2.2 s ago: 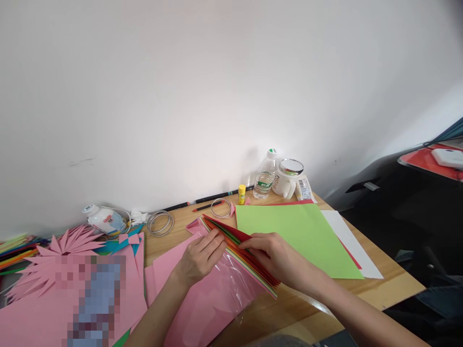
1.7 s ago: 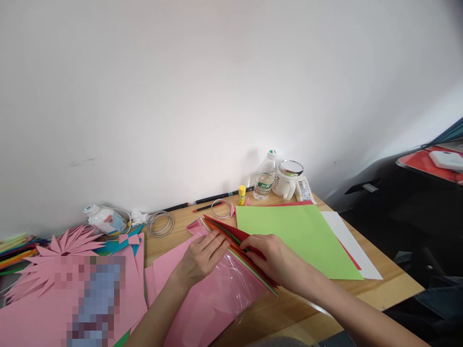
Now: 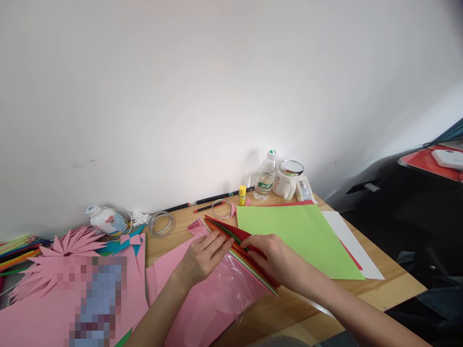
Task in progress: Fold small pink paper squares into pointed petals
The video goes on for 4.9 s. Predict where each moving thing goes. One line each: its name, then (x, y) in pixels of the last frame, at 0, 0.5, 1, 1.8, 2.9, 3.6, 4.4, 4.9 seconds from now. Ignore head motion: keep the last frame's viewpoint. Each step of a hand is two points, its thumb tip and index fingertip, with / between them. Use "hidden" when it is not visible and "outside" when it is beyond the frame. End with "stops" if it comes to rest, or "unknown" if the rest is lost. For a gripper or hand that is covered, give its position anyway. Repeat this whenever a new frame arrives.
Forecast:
orange paper sheet: hidden hidden hidden (227, 225) hidden hidden (302, 242) (302, 242)
left hand: (220, 252)/(231, 241) (221, 251)/(231, 242) (221, 252)/(229, 245) (213, 242)/(219, 237) unknown
right hand: (253, 250)/(242, 255) (252, 249)/(243, 256) (248, 249)/(239, 254) (242, 236)/(246, 244) unknown

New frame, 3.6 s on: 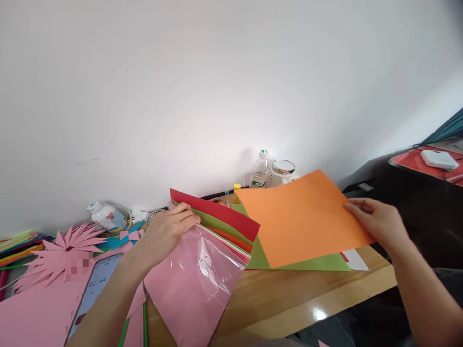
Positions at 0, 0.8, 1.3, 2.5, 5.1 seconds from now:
yellow paper sheet: hidden hidden hidden (210, 239) (172, 154)
left hand: (191, 222)/(198, 228) (205, 236)/(215, 233) (202, 245)/(210, 242) (204, 245)/(208, 242) unknown

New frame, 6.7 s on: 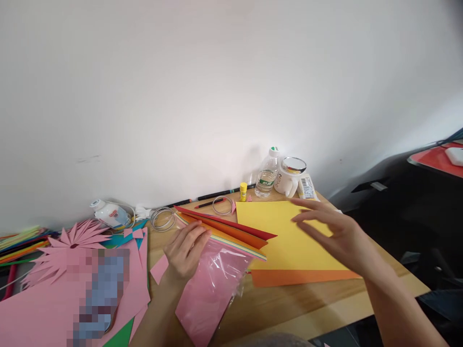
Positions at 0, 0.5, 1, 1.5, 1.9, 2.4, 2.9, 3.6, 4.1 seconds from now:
left hand: (203, 237)/(211, 235) (205, 242)/(212, 238) (214, 241)/(221, 235) (214, 246)/(220, 240) (215, 247)/(221, 240) stops
right hand: (301, 227)/(293, 225) (239, 235)/(225, 238) (238, 248)/(234, 243) (242, 248)/(237, 244) (239, 254)/(230, 253) (239, 254)/(229, 250) (241, 250)/(232, 246) (237, 257)/(233, 249) (238, 255)/(234, 256)

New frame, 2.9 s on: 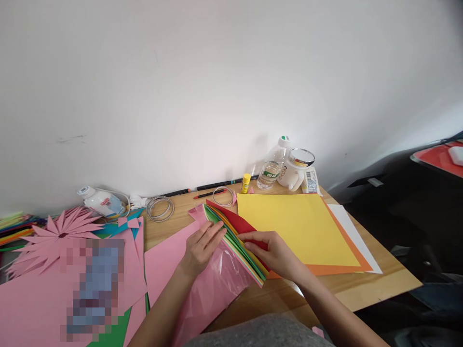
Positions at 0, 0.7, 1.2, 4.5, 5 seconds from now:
clear plastic pack of colored paper: (215, 275) (213, 274) (214, 275) hidden (204, 257)
teal paper sheet: hidden (228, 237) (229, 238) hidden (318, 230)
right hand: (245, 246)/(234, 241) (239, 252)/(235, 244) (241, 250)/(236, 251) unknown

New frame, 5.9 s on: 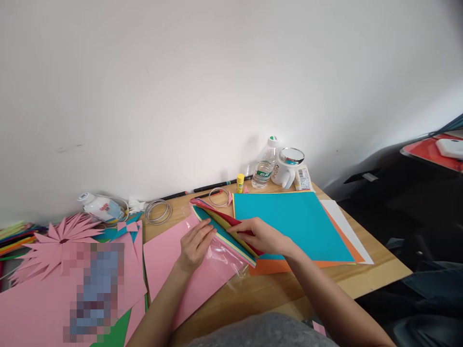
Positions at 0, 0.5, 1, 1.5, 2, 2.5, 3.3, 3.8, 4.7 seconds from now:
clear plastic pack of colored paper: (208, 263) (212, 261) (212, 261) (211, 261) (211, 260) (212, 259) (211, 260) (208, 262) (200, 272)
beige paper sheet: hidden hidden hidden hidden hidden (223, 229) (224, 229) (230, 221) (240, 211)
left hand: (211, 237)/(218, 235) (214, 236)/(221, 232) (215, 236)/(220, 231) (216, 234)/(223, 230) (215, 233)/(221, 229) (216, 233)/(222, 230) (217, 233)/(223, 230) (219, 224)/(225, 226) (221, 217)/(220, 226)
right hand: (238, 235)/(225, 234) (236, 238)/(234, 242) (241, 229)/(235, 233) (238, 233)/(234, 234) (242, 230)/(234, 229) (236, 235)/(234, 239) (236, 234)/(234, 238) (240, 229)/(244, 238) (259, 202)/(260, 209)

